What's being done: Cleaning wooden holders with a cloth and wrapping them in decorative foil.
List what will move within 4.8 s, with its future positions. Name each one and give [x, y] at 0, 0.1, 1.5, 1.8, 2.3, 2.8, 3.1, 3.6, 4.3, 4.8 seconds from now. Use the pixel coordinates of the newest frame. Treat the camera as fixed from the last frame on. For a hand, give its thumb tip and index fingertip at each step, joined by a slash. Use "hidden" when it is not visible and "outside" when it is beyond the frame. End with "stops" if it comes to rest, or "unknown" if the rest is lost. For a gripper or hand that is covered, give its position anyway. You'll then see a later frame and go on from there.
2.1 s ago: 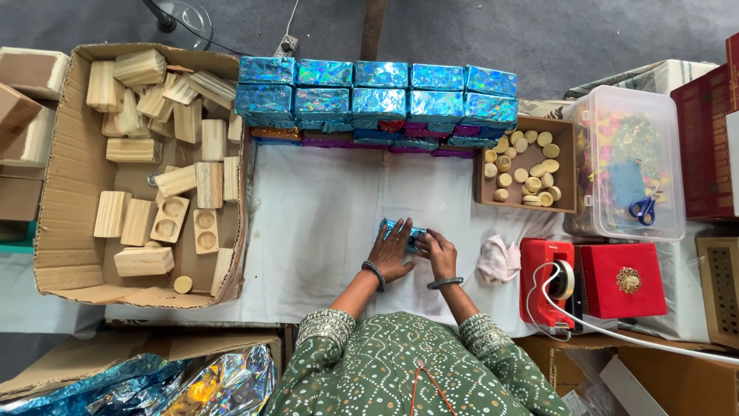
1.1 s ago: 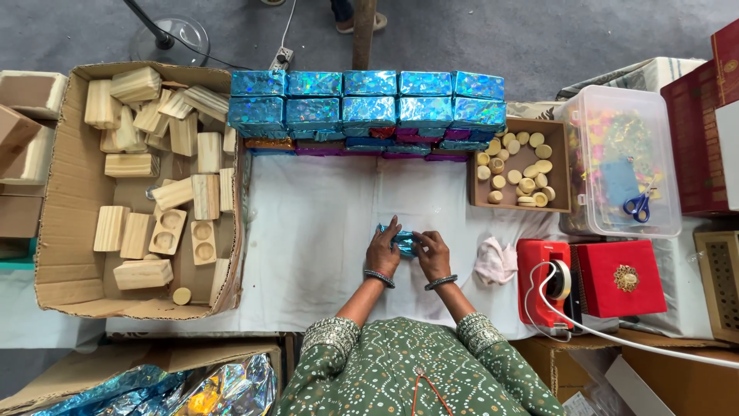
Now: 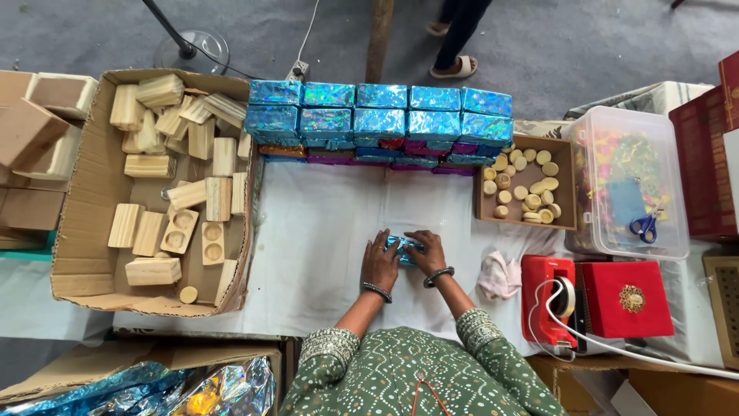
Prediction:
left hand: [398, 257]/[397, 240] [399, 257]/[395, 234] [397, 254]/[386, 229] [395, 253]/[395, 242] [397, 255]/[397, 244] [394, 266]/[397, 249] [396, 273]/[396, 247] [390, 271]/[390, 248] stops
right hand: [404, 246]/[405, 234] [404, 246]/[404, 239] [406, 253]/[403, 243] [406, 253]/[402, 242] [407, 257]/[403, 246] [404, 257]/[400, 249] [403, 258]/[400, 249] [450, 317]/[449, 311] [553, 323]/[553, 323] [550, 324]/[550, 329]

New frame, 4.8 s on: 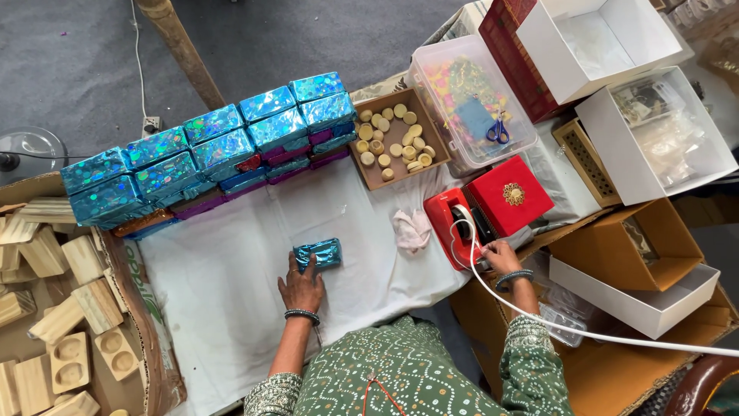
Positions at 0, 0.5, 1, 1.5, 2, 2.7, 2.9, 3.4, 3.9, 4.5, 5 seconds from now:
left hand: [320, 277]/[314, 255] [318, 274]/[313, 252] [316, 275]/[311, 252] [317, 274]/[312, 250] [310, 279]/[314, 247] [312, 283]/[311, 253] [310, 282]/[313, 251] [322, 281]/[314, 252] [297, 236]/[292, 237] [310, 259]/[292, 248] [312, 269]/[297, 253]
right hand: [481, 249]/[484, 253] [490, 262]/[489, 262] [481, 262]/[481, 263] [430, 279]/[431, 277] [316, 243]/[315, 239] [315, 244]/[318, 240] [314, 243]/[319, 228] [345, 230]/[355, 231] [345, 246]/[346, 233] [345, 259]/[349, 230] [343, 267]/[337, 239]

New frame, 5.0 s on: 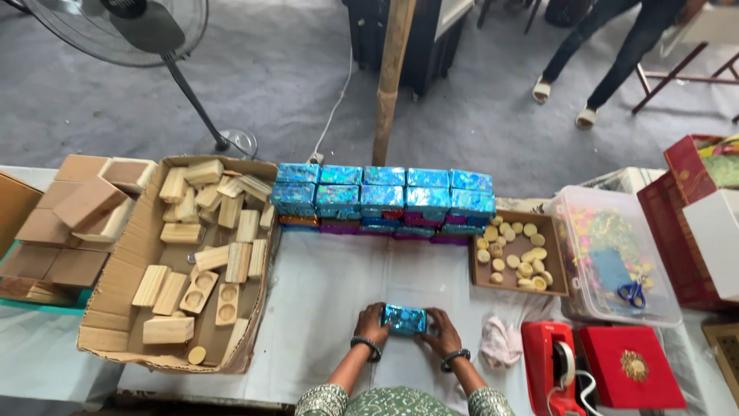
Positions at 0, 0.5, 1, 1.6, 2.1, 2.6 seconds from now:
blue foil-wrapped wooden holder: [405, 319] [406, 321] [396, 345] [344, 298] [293, 210] [282, 168]
left hand: [391, 323]/[385, 303] [391, 323]/[381, 307] [381, 324]/[381, 328] [329, 312]/[326, 312] [279, 223]/[278, 226] [271, 174]/[270, 179]
right hand: [419, 337]/[425, 309] [417, 338]/[423, 307] [408, 357]/[415, 333] [433, 311]/[445, 297] [441, 299]/[451, 289] [441, 294]/[448, 287]

